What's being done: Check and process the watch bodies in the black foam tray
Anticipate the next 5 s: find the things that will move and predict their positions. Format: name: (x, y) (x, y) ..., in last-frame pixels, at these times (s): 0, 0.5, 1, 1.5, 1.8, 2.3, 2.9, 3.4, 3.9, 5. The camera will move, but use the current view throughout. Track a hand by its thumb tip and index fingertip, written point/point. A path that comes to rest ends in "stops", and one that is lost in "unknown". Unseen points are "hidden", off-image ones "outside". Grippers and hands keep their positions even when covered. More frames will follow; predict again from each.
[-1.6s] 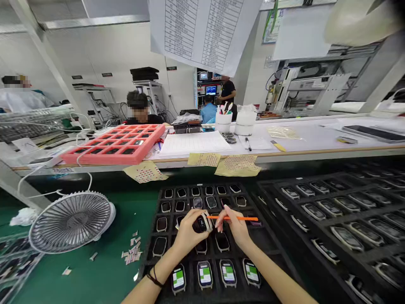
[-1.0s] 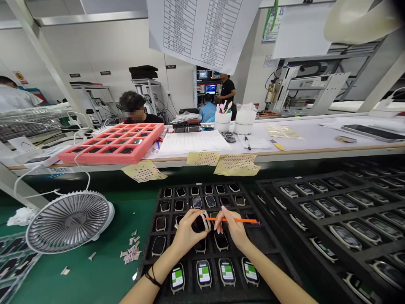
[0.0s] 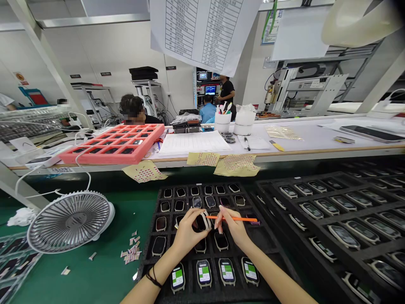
silver watch body with dark screen: (200, 222) (200, 223) (200, 224) (200, 224) (200, 224) (201, 224) (204, 225) (202, 223) (196, 220) (196, 208)
left hand: (206, 229)/(207, 212) (206, 230)/(207, 213) (205, 231)/(208, 213) (205, 230)/(208, 213) (205, 231)/(208, 214) (207, 231)/(208, 215) (208, 232)/(211, 217) (205, 229)/(209, 213) (210, 226)/(205, 208) (202, 214)/(194, 200)
right hand: (220, 207)/(217, 225) (221, 208)/(216, 226) (220, 209)/(217, 227) (220, 209)/(217, 227) (219, 209)/(217, 227) (223, 206)/(219, 222) (214, 212)/(219, 220) (205, 225)/(219, 221) (210, 217)/(224, 220) (214, 210)/(225, 218)

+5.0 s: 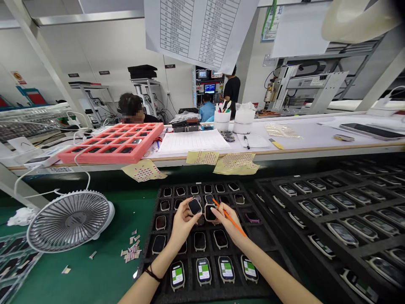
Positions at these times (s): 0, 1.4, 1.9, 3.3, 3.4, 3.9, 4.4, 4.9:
orange stick tool: (229, 217) (274, 249) (270, 244) (222, 253) (225, 225) (217, 217) (220, 214) (221, 214)
silver watch body with dark screen: (195, 207) (157, 273) (154, 283) stops
silver watch body with dark screen: (211, 213) (259, 237) stops
silver watch body with green test screen: (177, 274) (177, 274) (177, 274) (177, 253) (182, 224) (193, 214) stops
silver watch body with green test screen: (204, 270) (204, 270) (204, 270) (206, 252) (208, 226) (203, 214) (206, 214) (207, 214)
left hand: (201, 213)/(193, 199) (156, 269)/(157, 256) (152, 271)/(158, 265) (180, 266)/(185, 239) (186, 236)/(188, 215) (193, 208)/(198, 205) (198, 215)/(199, 207) (196, 213)/(199, 205)
right hand: (213, 209)/(225, 217) (254, 233)/(271, 245) (256, 231)/(270, 244) (204, 238)/(198, 242) (209, 217)/(202, 218) (203, 219)/(201, 207) (208, 212)/(203, 206) (208, 212)/(204, 206)

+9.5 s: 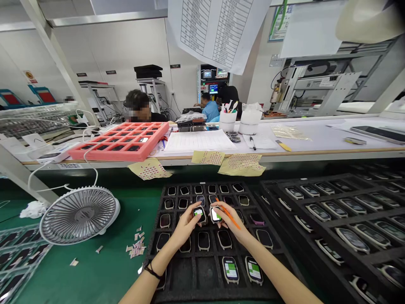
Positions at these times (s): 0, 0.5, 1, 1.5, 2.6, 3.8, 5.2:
left hand: (202, 213)/(202, 202) (203, 215)/(203, 203) (205, 216)/(204, 205) (204, 216)/(205, 206) (205, 217)/(207, 210) (202, 214)/(205, 208) (202, 215)/(202, 203)

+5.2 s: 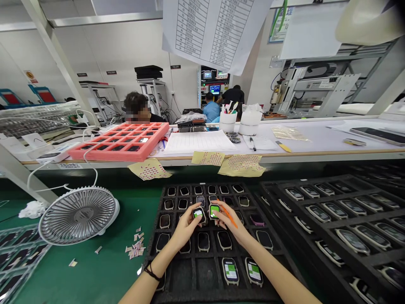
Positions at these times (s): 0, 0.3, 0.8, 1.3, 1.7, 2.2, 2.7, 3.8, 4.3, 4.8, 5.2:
orange stick tool: (228, 215) (227, 216) (220, 220) (226, 222) (225, 222) (233, 221) (237, 216) (236, 221) (236, 221) (236, 222) (231, 218)
silver watch body with green test screen: (199, 215) (198, 214) (203, 221) (200, 224) (200, 225) (202, 220) (199, 219) (201, 223) stops
silver watch body with green test screen: (215, 211) (214, 211) (209, 219) (209, 221) (209, 221) (210, 218) (207, 216) (209, 220) stops
left hand: (202, 215)/(202, 204) (203, 217)/(201, 203) (205, 226)/(208, 209) (203, 229)/(209, 213) (203, 229)/(210, 213) (202, 226)/(207, 209) (200, 224)/(204, 208) (201, 228)/(208, 210) stops
right hand: (213, 210)/(211, 204) (210, 216)/(210, 204) (208, 216)/(203, 208) (211, 224)/(202, 216) (209, 225)/(202, 213) (216, 208)/(207, 206) (230, 204)/(218, 219) (226, 210)/(215, 225) (226, 210)/(215, 226) (227, 210)/(215, 226) (212, 215)/(221, 219)

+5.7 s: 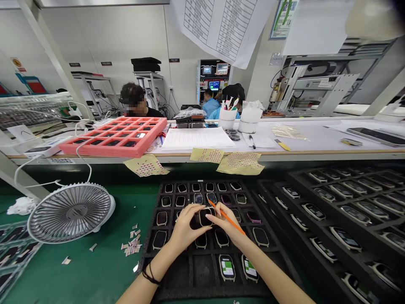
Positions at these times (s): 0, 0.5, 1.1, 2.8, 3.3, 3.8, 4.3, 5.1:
orange stick tool: (227, 218) (227, 217) (226, 261) (277, 263) (282, 230) (251, 194) (242, 209) (241, 212)
silver watch body with green test screen: (197, 219) (200, 214) (181, 257) hidden hidden hidden (182, 269) (182, 269)
silver watch body with green test screen: (206, 217) (213, 215) (210, 253) hidden hidden hidden (208, 270) (208, 270)
silver watch body with green test screen: (227, 267) (227, 267) hidden hidden hidden (219, 204) (210, 214) (210, 213)
silver watch body with green test screen: (250, 269) (250, 269) (250, 269) (261, 256) (262, 223) (238, 190) (225, 207) (223, 210)
left hand: (208, 226)/(205, 208) (204, 221)/(200, 206) (182, 262)/(183, 244) unknown
right hand: (208, 215)/(221, 217) (212, 211)/(222, 216) (205, 242)/(220, 254) (263, 245)/(250, 246) (263, 236)/(253, 211) (238, 196)/(232, 184) (226, 206)/(224, 201) (226, 208)/(221, 203)

